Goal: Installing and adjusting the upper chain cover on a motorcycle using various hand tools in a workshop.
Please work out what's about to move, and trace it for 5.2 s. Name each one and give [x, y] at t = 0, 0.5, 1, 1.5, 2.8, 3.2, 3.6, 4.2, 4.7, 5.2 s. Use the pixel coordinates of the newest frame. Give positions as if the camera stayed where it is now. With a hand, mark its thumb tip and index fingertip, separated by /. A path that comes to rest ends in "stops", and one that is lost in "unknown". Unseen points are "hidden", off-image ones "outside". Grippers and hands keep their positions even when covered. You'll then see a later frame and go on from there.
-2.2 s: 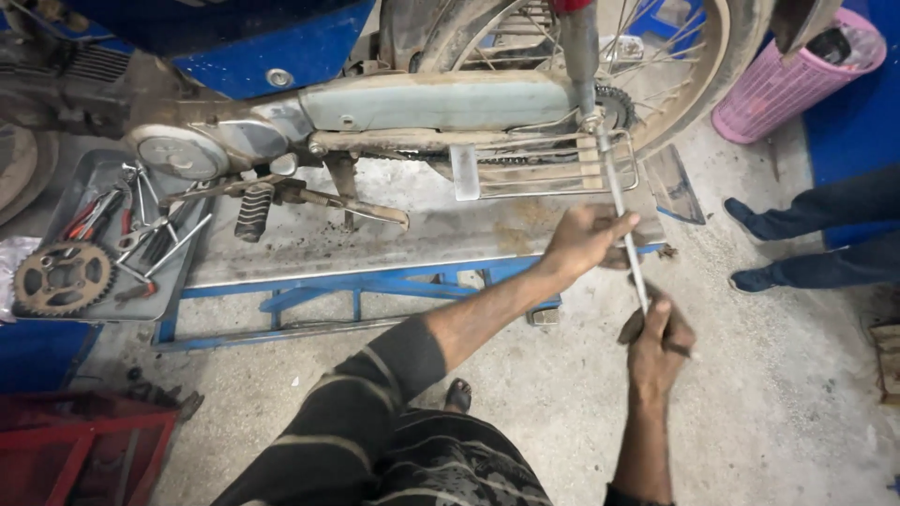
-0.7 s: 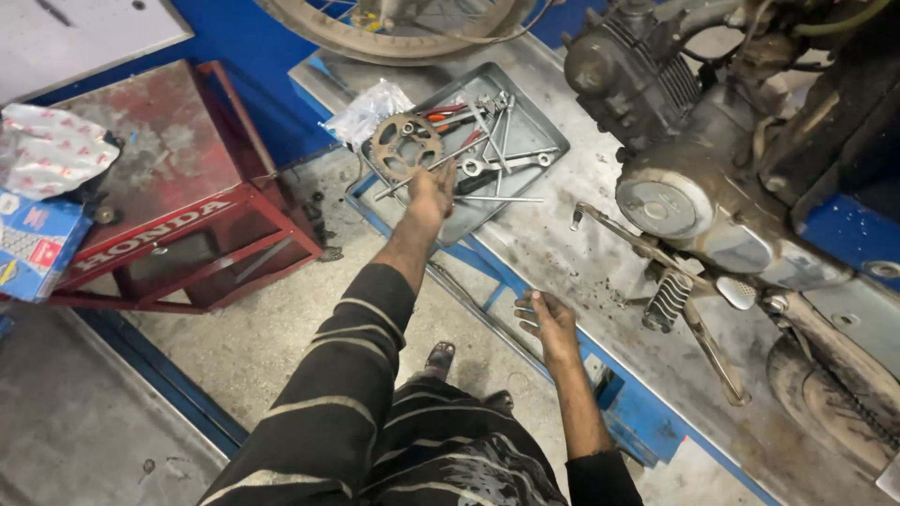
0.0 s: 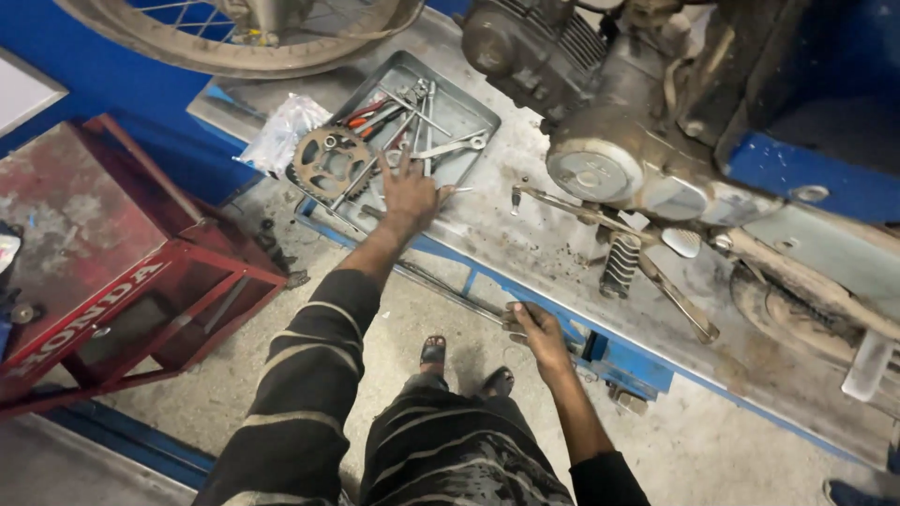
left hand: [444, 193]/[433, 191] [532, 281]/[526, 262] [872, 433]/[886, 401] outside outside outside outside [642, 356]/[637, 340] [422, 227]/[413, 201] [441, 242]/[436, 239]
right hand: [516, 305]/[509, 307] [569, 302]/[566, 306] [765, 357]/[753, 352] outside outside outside outside [749, 397]/[759, 382] [437, 220]/[442, 201] [395, 194]/[399, 163]

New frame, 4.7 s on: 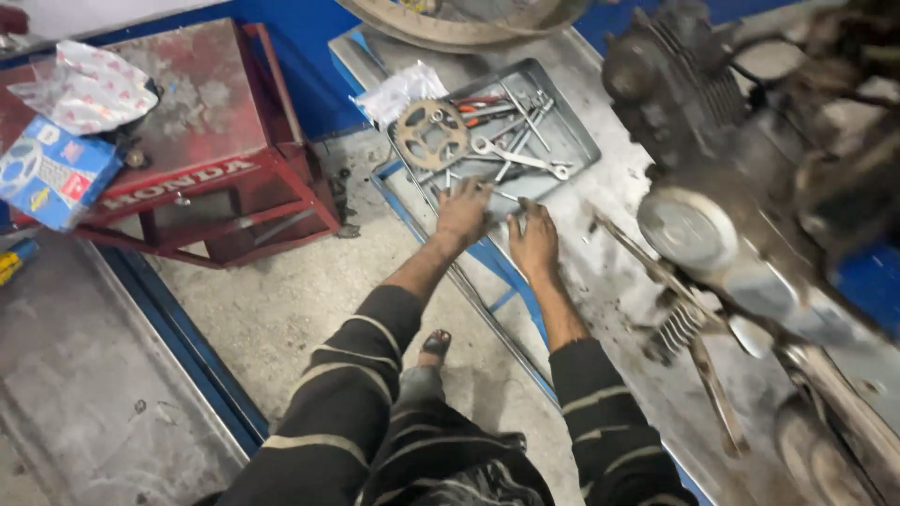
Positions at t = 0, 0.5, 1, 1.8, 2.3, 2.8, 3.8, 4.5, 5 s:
T-handle socket wrench: [517, 145] [517, 145] [517, 145] [517, 145] [547, 143] [546, 160] [610, 233] stops
worn rear sprocket: [430, 135] [430, 135] [430, 135] [436, 128] [454, 98] [454, 147] [417, 134] [413, 126] [413, 127]
large ring spanner: [520, 159] [520, 159] [535, 150] [532, 145] [556, 170] [550, 180] [621, 237] stops
left hand: [493, 217]/[494, 191] [505, 238]/[500, 235] [449, 148]/[441, 119] [448, 129]/[450, 107] [471, 93]/[468, 68] [474, 147]/[464, 129] [430, 98]/[423, 104] [414, 88]/[414, 97] [414, 91]/[418, 102]
right hand: [511, 216]/[522, 200] [479, 179]/[494, 153] [474, 181]/[504, 169] [476, 183]/[502, 175] [534, 182]/[550, 170] [532, 186]/[545, 191] [494, 194]/[502, 189] [461, 151]/[471, 151] [466, 141]/[483, 123]

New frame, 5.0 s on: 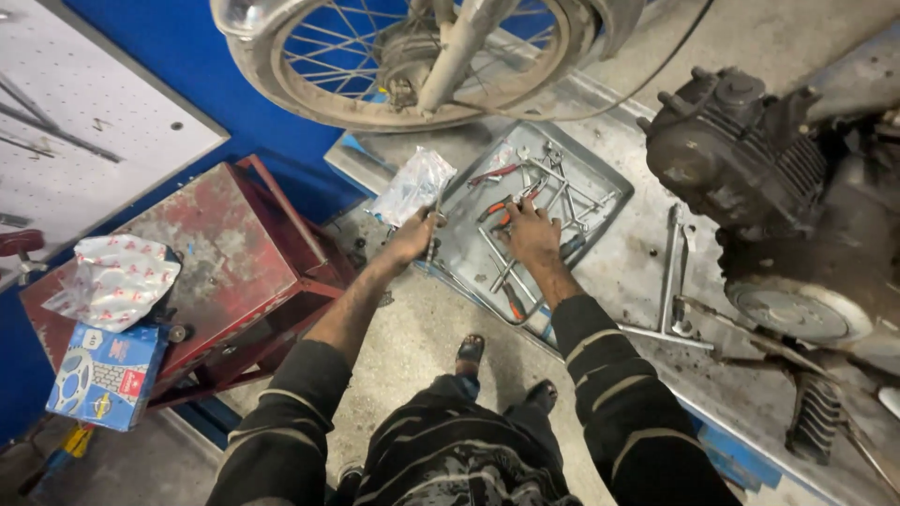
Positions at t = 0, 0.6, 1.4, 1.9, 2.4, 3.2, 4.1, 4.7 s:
T-handle socket wrench: [668, 274] [668, 274] [668, 274] [670, 270] [574, 218] [536, 218] stops
worn rear sprocket: [435, 225] [442, 219] [476, 221] stops
large ring spanner: [683, 278] [683, 278] [683, 278] [674, 284] [573, 225] [540, 219] stops
red-handled pliers: [496, 174] [478, 202] hidden hidden hidden hidden hidden hidden
left hand: [437, 213]/[440, 215] [461, 212]/[452, 197] [492, 232]/[485, 207] [493, 273]/[490, 262] [480, 256]/[475, 246] [599, 361]/[593, 353] outside outside
right hand: [497, 233]/[508, 207] [521, 209]/[533, 188] [574, 256]/[584, 246] [657, 291]/[676, 292] [559, 256]/[559, 266] [633, 334]/[635, 331] outside outside

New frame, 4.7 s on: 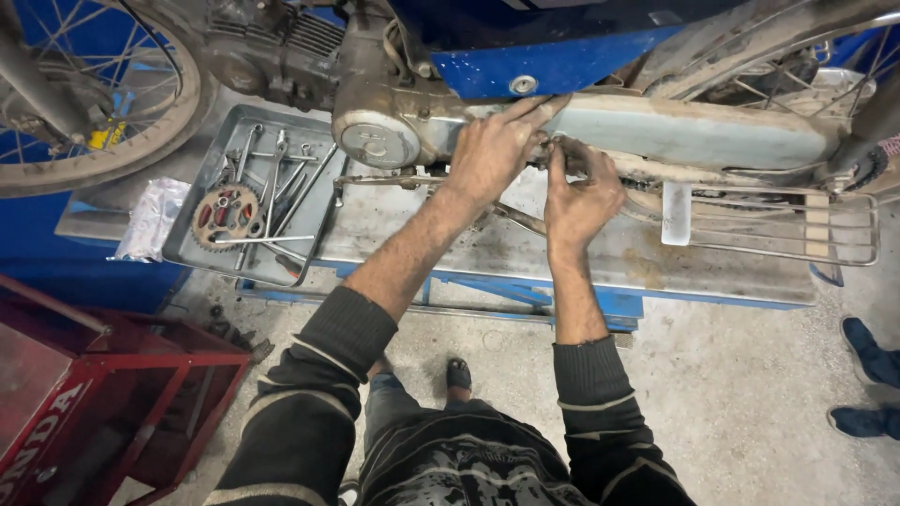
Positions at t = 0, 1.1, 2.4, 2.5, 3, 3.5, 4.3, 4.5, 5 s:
left hand: [548, 138]/[566, 91] [539, 137]/[559, 107] [535, 135]/[564, 101] [534, 135]/[564, 101] [532, 136]/[560, 98] [536, 134]/[556, 101] [537, 125]/[550, 102] [534, 123]/[549, 103] [504, 209]/[506, 198]
right hand: [557, 142]/[563, 140] [553, 141]/[562, 143] [558, 149]/[569, 151] [559, 148]/[567, 155] [564, 138]/[545, 150] [561, 134]/[546, 151] [560, 136]/[563, 152] [565, 134]/[553, 153] [511, 210]/[500, 224]

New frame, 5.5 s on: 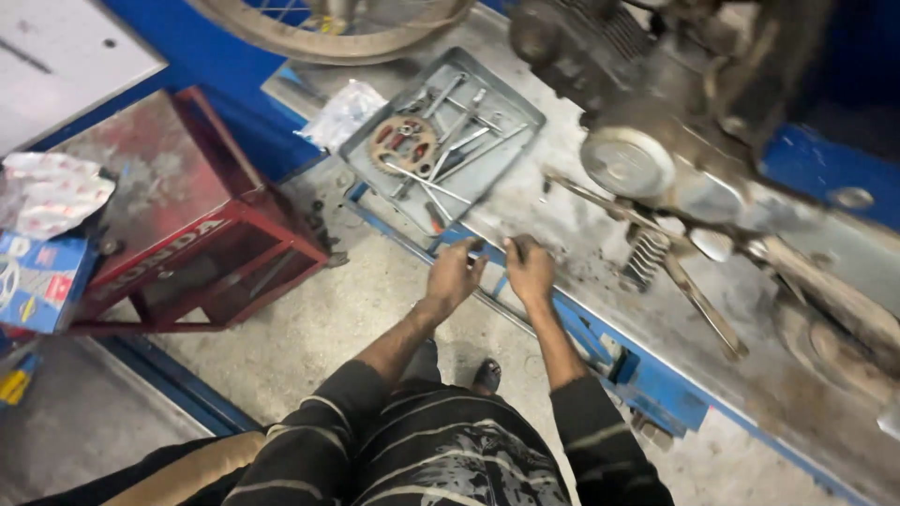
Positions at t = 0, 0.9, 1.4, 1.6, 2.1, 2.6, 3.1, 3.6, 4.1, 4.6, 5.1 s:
long T-handle socket wrench: [433, 112] [433, 112] [445, 106] [451, 118] [472, 207] [391, 210] [745, 334] [762, 383] stops
left hand: [485, 258]/[482, 243] [417, 162]/[411, 178] [429, 136]/[430, 162] [433, 134]/[437, 160] [429, 211]/[406, 229] [342, 178]/[342, 198] [809, 267]/[807, 266] [834, 316]/[848, 323] [839, 320]/[846, 319] [856, 320]/[842, 316] [821, 299]/[822, 326]
right hand: [509, 236]/[509, 246] [447, 184]/[446, 174] [445, 193]/[449, 175] [447, 198]/[454, 181] [546, 197]/[520, 196] [480, 268]/[490, 250] outside/[751, 485] outside/[771, 501] outside/[750, 470] [729, 451]/[764, 456] [767, 457]/[757, 432]

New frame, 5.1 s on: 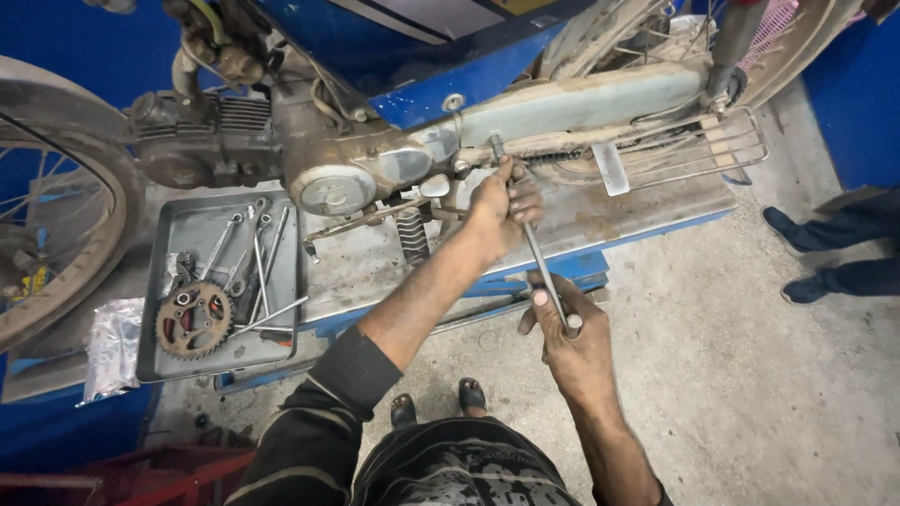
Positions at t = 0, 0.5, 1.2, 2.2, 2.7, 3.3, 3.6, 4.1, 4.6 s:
long T-handle socket wrench: [532, 239] [533, 239] [534, 244] [354, 334] [251, 287] [251, 287] [251, 287] [251, 287] hidden
worn rear sprocket: [194, 319] [194, 319] [194, 319] [194, 319] [194, 319] [194, 319] [194, 319] [200, 315] [179, 336]
left hand: [503, 161]/[517, 176] [503, 162]/[517, 184] [507, 164]/[519, 186] [302, 347]/[319, 343] [258, 320]/[276, 305] [304, 309]/[319, 295] [306, 305]/[319, 294] [221, 343]/[197, 328] [185, 371]/[160, 348]
right hand: [538, 291]/[532, 278] [552, 286]/[533, 277] [562, 284]/[536, 275] [413, 328]/[416, 328] [366, 333]/[366, 339] [282, 400]/[259, 354] [361, 297]/[363, 291] [251, 361]/[258, 338] [216, 335]/[222, 322]

